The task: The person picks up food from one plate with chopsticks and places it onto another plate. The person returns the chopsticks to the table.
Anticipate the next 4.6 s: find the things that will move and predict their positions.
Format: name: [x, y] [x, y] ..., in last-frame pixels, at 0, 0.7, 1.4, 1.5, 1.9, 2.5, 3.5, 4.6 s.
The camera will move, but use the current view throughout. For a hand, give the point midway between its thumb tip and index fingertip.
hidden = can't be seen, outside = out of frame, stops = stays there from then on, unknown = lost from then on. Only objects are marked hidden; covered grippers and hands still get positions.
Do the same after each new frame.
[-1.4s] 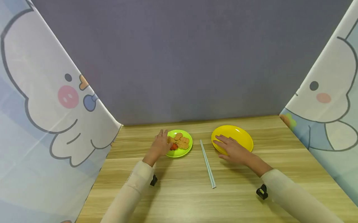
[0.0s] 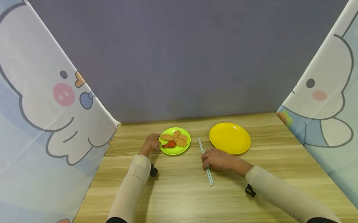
pair of pale blue chopsticks: [206, 161] [206, 161] [204, 157] [203, 156] [203, 139] [206, 141] [208, 141] [200, 136]
right hand: [207, 172] [206, 172] [204, 164] [203, 159] [204, 145] [205, 143] [204, 142] [195, 133]

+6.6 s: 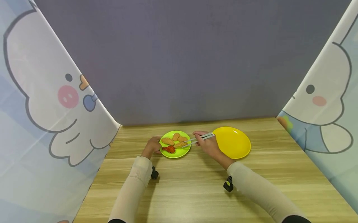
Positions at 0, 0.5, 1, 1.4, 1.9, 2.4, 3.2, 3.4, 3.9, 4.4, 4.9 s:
pair of pale blue chopsticks: [198, 140] [202, 136] [212, 133] [226, 130] [238, 131] [241, 132] [241, 133] [238, 132] [225, 134] [212, 137] [199, 140]
golden fried chicken wing: [180, 145] [181, 141] [190, 138] [203, 134] [214, 134] [219, 134] [221, 140] stops
right hand: [194, 136] [200, 131] [213, 127] [227, 126] [239, 126] [242, 127] [241, 127] [238, 126] [224, 128] [210, 132] [198, 133]

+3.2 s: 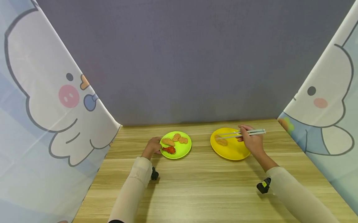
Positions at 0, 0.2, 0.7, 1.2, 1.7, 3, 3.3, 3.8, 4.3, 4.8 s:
pair of pale blue chopsticks: [242, 134] [239, 133] [226, 135] [213, 138] [200, 141] [190, 144] [190, 144] [192, 143] [200, 141] [207, 139]
red chicken drumstick: [170, 150] [170, 150] [170, 150] [170, 150] [170, 150] [170, 150] [170, 149] [172, 148] [177, 147] [183, 143]
right hand: [242, 128] [239, 128] [225, 129] [211, 133] [199, 134] [188, 138] [188, 138] [192, 137] [200, 135] [209, 132]

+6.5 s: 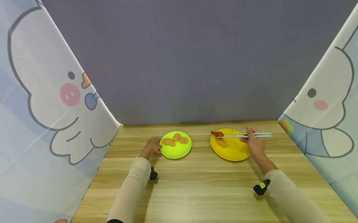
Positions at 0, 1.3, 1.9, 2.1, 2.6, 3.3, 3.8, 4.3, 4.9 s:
pair of pale blue chopsticks: [244, 135] [253, 137] [246, 135] [242, 135] [225, 136] [211, 135] [203, 136] stops
red chicken drumstick: [218, 134] [225, 136] stops
right hand: [250, 129] [258, 130] [251, 129] [244, 129] [226, 129] [210, 130] [201, 131] [200, 131] [203, 131]

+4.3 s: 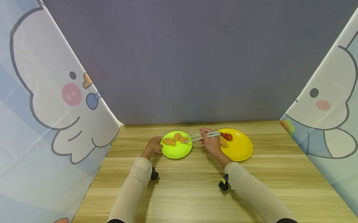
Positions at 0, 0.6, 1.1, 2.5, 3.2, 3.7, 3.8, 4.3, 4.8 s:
pair of pale blue chopsticks: [202, 136] [204, 136] [208, 135] [235, 135] [252, 136] [261, 141] [262, 142] [263, 145] [263, 145]
small golden chicken nugget: [184, 140] [185, 140] [188, 139] [209, 136] [224, 137] [231, 141] [232, 142] [233, 145] [233, 145]
right hand: [201, 131] [204, 131] [210, 129] [239, 128] [256, 130] [265, 135] [266, 136] [267, 139] [268, 139]

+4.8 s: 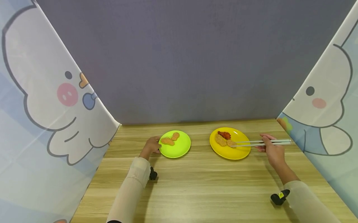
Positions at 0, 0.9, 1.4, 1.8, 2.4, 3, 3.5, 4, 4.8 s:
pair of pale blue chopsticks: [261, 143] [250, 137] [240, 135] [228, 134] [215, 134] [198, 136] [190, 136] stops
right hand: [266, 137] [254, 130] [241, 128] [231, 127] [216, 128] [200, 129] [190, 130] stops

